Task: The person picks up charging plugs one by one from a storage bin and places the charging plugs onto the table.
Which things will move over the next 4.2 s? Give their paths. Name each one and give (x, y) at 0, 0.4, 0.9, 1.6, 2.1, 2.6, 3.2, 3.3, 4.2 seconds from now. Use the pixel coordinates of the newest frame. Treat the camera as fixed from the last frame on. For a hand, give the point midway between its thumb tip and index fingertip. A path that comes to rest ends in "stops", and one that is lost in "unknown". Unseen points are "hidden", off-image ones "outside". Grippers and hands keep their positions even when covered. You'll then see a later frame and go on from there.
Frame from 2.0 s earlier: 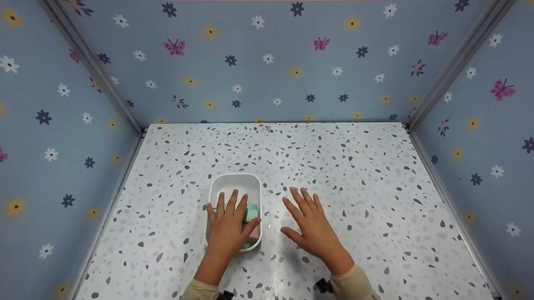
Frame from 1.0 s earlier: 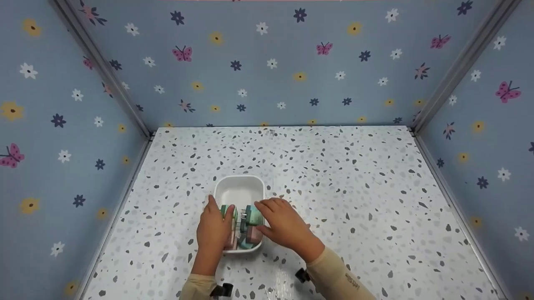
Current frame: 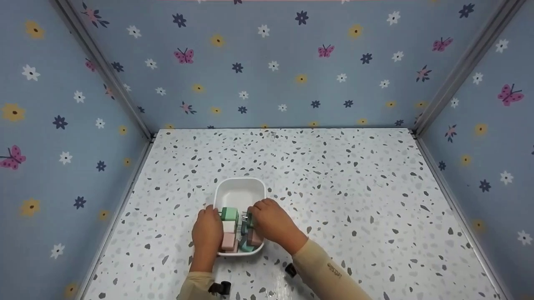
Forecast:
green charging plug: (252, 220) (251, 221) (251, 221) (250, 220) (250, 218) (259, 209) (272, 199) (272, 198) (276, 197)
right hand: (248, 210) (247, 211) (248, 212) (246, 214) (248, 212) (255, 203) (268, 193) (269, 192) (272, 191)

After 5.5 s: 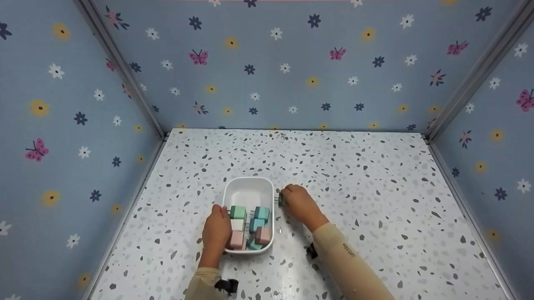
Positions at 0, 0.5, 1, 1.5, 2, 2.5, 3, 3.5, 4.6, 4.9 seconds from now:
right hand: (277, 192) (277, 192) (279, 192) (278, 191) (275, 197) (268, 203) (258, 217) (255, 223) (256, 232) (256, 231)

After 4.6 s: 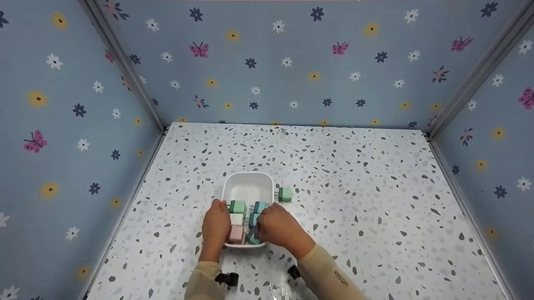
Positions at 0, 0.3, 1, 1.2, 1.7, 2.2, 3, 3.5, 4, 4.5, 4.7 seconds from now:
pink charging plug: (259, 230) (259, 229) (262, 216) (269, 209) (281, 203) (283, 206) (281, 205) (281, 203) stops
right hand: (256, 226) (256, 226) (255, 211) (263, 202) (274, 196) (278, 200) (274, 199) (274, 194) (273, 192) stops

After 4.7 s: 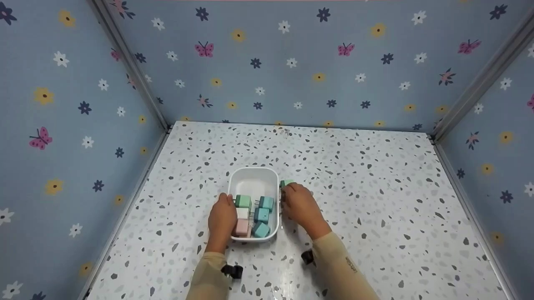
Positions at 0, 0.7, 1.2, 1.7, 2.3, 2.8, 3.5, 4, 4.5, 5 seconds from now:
teal charging plug: (261, 230) (261, 230) (261, 230) (254, 229) (254, 231) hidden hidden (257, 227) (260, 222) (266, 219)
right hand: (278, 190) (264, 198) (252, 214) (251, 225) (252, 223) (252, 221) (252, 219) (251, 217) (255, 212) (261, 210)

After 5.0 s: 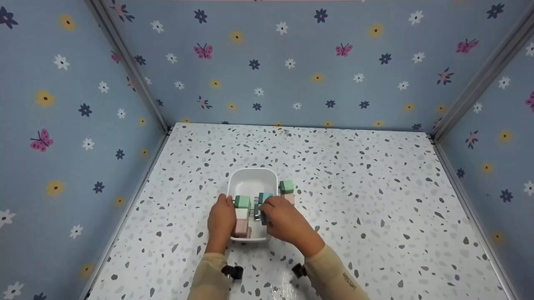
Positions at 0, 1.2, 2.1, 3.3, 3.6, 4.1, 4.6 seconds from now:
teal charging plug: (264, 218) (284, 214) (286, 216) stops
right hand: (260, 211) (278, 206) (281, 209) (276, 209) (276, 209) (278, 207) (278, 202)

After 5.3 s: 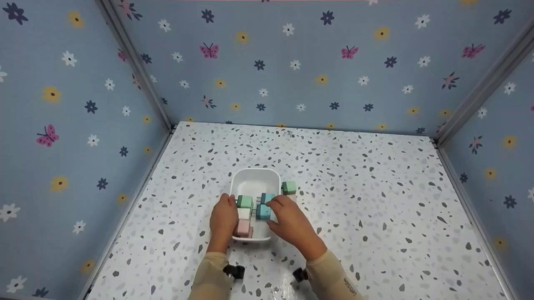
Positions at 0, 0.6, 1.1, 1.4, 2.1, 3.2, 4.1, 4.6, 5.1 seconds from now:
pink charging plug: (244, 227) (244, 227) (243, 226) (243, 226) (243, 227) (246, 227) (262, 217) (273, 212) (283, 207)
right hand: (262, 208) (247, 219) (238, 223) (236, 226) (235, 226) (242, 224) (259, 213) (270, 209) (278, 204)

